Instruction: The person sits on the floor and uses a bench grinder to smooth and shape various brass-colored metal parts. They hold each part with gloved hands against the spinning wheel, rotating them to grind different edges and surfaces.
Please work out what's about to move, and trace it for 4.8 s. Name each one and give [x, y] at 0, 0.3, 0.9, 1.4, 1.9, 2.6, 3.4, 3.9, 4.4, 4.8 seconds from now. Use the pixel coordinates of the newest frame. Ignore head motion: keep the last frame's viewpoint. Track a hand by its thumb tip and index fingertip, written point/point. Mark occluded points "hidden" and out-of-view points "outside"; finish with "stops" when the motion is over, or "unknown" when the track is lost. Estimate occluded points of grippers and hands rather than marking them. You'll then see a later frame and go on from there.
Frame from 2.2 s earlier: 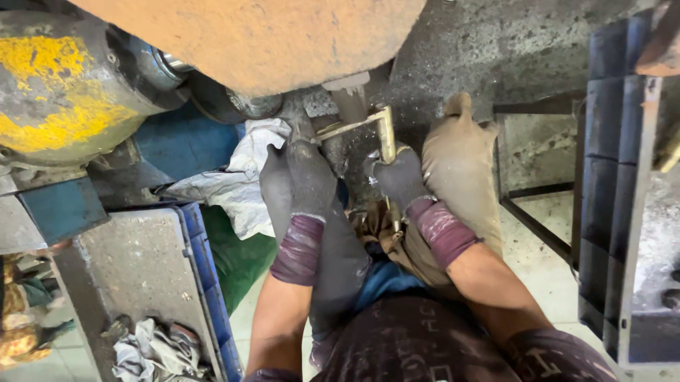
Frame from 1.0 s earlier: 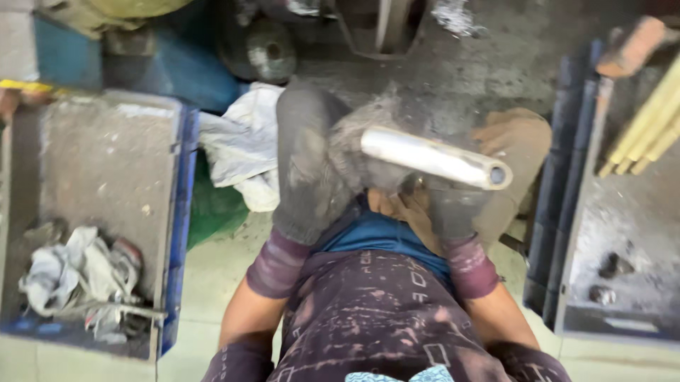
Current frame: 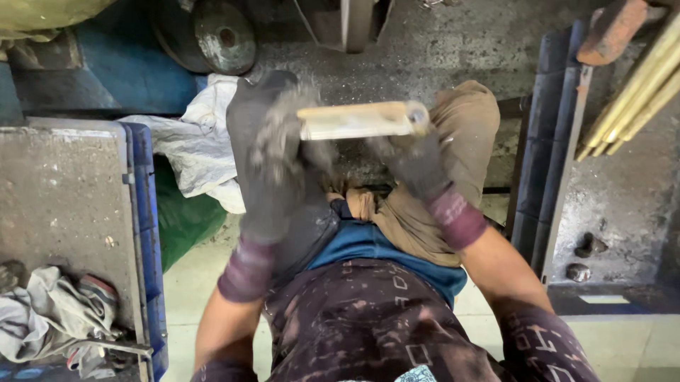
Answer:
L-shaped brass spout: [372, 120] [384, 96] [378, 95] [370, 82] [389, 139] [431, 173] [439, 174] [425, 175] [409, 198] [421, 175]
left hand: [293, 149]/[298, 119] [280, 86]/[278, 72] [283, 84]/[283, 75] [279, 51]/[285, 58] [321, 158]/[307, 119] [385, 216]/[391, 186] [386, 215]/[394, 187] [383, 212]/[389, 187] [387, 203]/[396, 187] [345, 186]/[347, 159]
right hand: [375, 145]/[383, 136] [358, 121]/[365, 128] [355, 121]/[360, 117] [350, 109]/[357, 108] [345, 177]/[350, 145] [363, 214]/[362, 201] [369, 215]/[367, 208] [363, 213]/[370, 195] [352, 221]/[370, 182] [373, 202]/[369, 183]

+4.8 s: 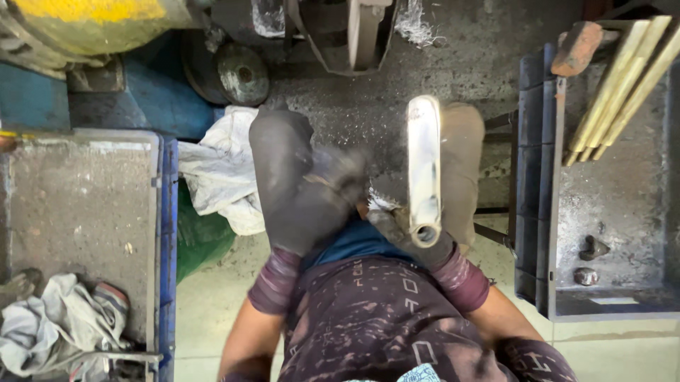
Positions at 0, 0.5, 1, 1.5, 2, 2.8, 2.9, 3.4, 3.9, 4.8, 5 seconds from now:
L-shaped brass spout: [425, 178] [379, 155] [357, 129] [367, 141] [362, 144] [359, 142] [357, 142] [366, 139] [361, 127] stops
left hand: [355, 187]/[356, 162] [360, 119]/[343, 77] [345, 98]/[337, 76] [358, 96]/[356, 86] [348, 101]/[352, 98] [337, 90]/[356, 89] [333, 89]/[355, 87] [349, 96]/[357, 97] [347, 98]/[348, 89] stops
right hand: [380, 204]/[376, 187] [362, 206]/[367, 181] [341, 182]/[346, 171] [344, 181]/[350, 173] [348, 189]/[354, 182] [346, 189]/[351, 179] [345, 189]/[350, 178] [353, 185]/[355, 175] [352, 179]/[350, 172] [348, 175]/[351, 165] [345, 173]/[352, 164]

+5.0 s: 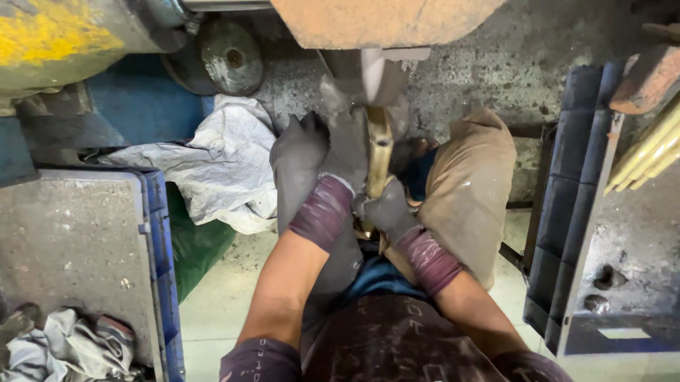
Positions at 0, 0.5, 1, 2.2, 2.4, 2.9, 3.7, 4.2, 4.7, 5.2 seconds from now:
L-shaped brass spout: [379, 154] [378, 168] [369, 152] [446, 280] [442, 274] [437, 270] [108, 330] [136, 251] [80, 349] outside
left hand: [367, 120]/[364, 109] [368, 128]/[367, 120] [356, 110]/[353, 101] [419, 303]/[445, 269] [419, 300]/[440, 264] [424, 294]/[440, 264] [189, 296]/[140, 281] [167, 240]/[143, 225] [151, 309]/[124, 314] [202, 346]/[165, 342]
right hand: [357, 198]/[365, 189] [360, 209]/[366, 199] [353, 192]/[354, 185] [408, 239]/[412, 235] [407, 239]/[409, 235] [405, 251]/[405, 246] [393, 238]/[392, 232] [378, 246]/[373, 236] [383, 231]/[381, 215] [385, 230]/[385, 215]

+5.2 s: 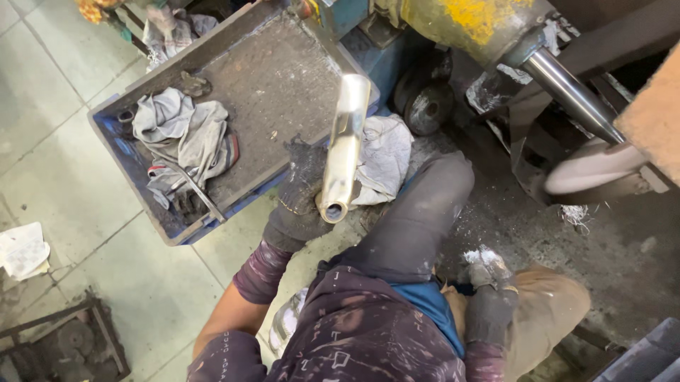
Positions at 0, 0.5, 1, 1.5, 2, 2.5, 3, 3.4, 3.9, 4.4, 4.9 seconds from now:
L-shaped brass spout: [343, 159] [366, 166] [359, 155] [291, 101] [328, 108] [291, 143] [347, 112] stops
left hand: [350, 195]/[343, 166] [351, 201]/[354, 174] [338, 188]/[343, 159] [300, 117]/[293, 92] [320, 105]/[316, 97] [331, 98]/[326, 98] [417, 206]/[432, 183] [450, 216]/[487, 228] [491, 255]/[500, 253] [491, 302]/[508, 282] [481, 214]/[482, 215]
right hand: [476, 265]/[481, 257] [475, 262]/[483, 251] [473, 259]/[478, 247] [464, 259]/[468, 248] [466, 259]/[468, 248] [461, 261]/[463, 252] [477, 260]/[484, 246] [519, 278]/[538, 280] [529, 282]/[559, 272] [457, 301]/[457, 284] [678, 352]/outside

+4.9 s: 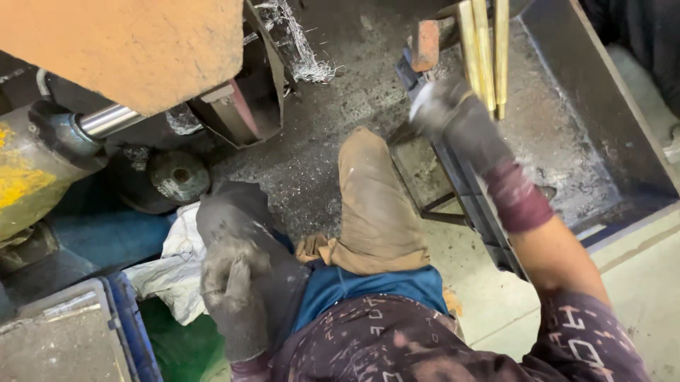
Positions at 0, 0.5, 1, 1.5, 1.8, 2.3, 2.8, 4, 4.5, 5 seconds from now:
reddish polishing compound bar: [426, 46] [430, 34] [282, 174] [272, 173] [288, 166] [287, 169] [459, 33] [429, 41] stops
L-shaped brass spout: [501, 51] [501, 51] [501, 51] [501, 51] [501, 51] [501, 51] [501, 51] [501, 51] [517, 30] [497, 37]
left hand: [249, 260]/[252, 255] [275, 274]/[266, 258] [271, 193]/[273, 176] [259, 181]/[261, 170] [279, 178]/[276, 173] [282, 185]/[286, 175] [259, 178]/[267, 179] [265, 207]/[262, 192] [231, 243]/[235, 225] [234, 250]/[239, 231]
right hand: [423, 106]/[421, 93] [403, 45]/[433, 47] [284, 173]/[293, 196] [291, 182]/[286, 177] [290, 163]/[289, 179] [292, 168]/[294, 179] [437, 48]/[443, 56] [499, 90]/[536, 71] [472, 47]/[525, 8] [454, 60]/[505, 10]

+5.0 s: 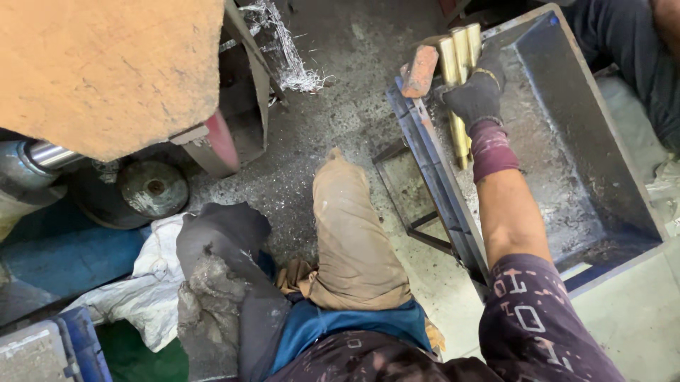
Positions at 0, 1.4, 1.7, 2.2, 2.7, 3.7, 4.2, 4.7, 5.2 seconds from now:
L-shaped brass spout: [475, 76] hidden [289, 274] [170, 370] [229, 338] [219, 317] [186, 259] [186, 259] [192, 262]
left hand: [199, 295]/[206, 272] [263, 285]/[270, 265] [266, 284]/[249, 258] [157, 380]/outside [212, 343]/[180, 343] [208, 338]/[201, 322] [156, 268]/[163, 252] [158, 260]/[166, 246] [162, 253]/[176, 253]

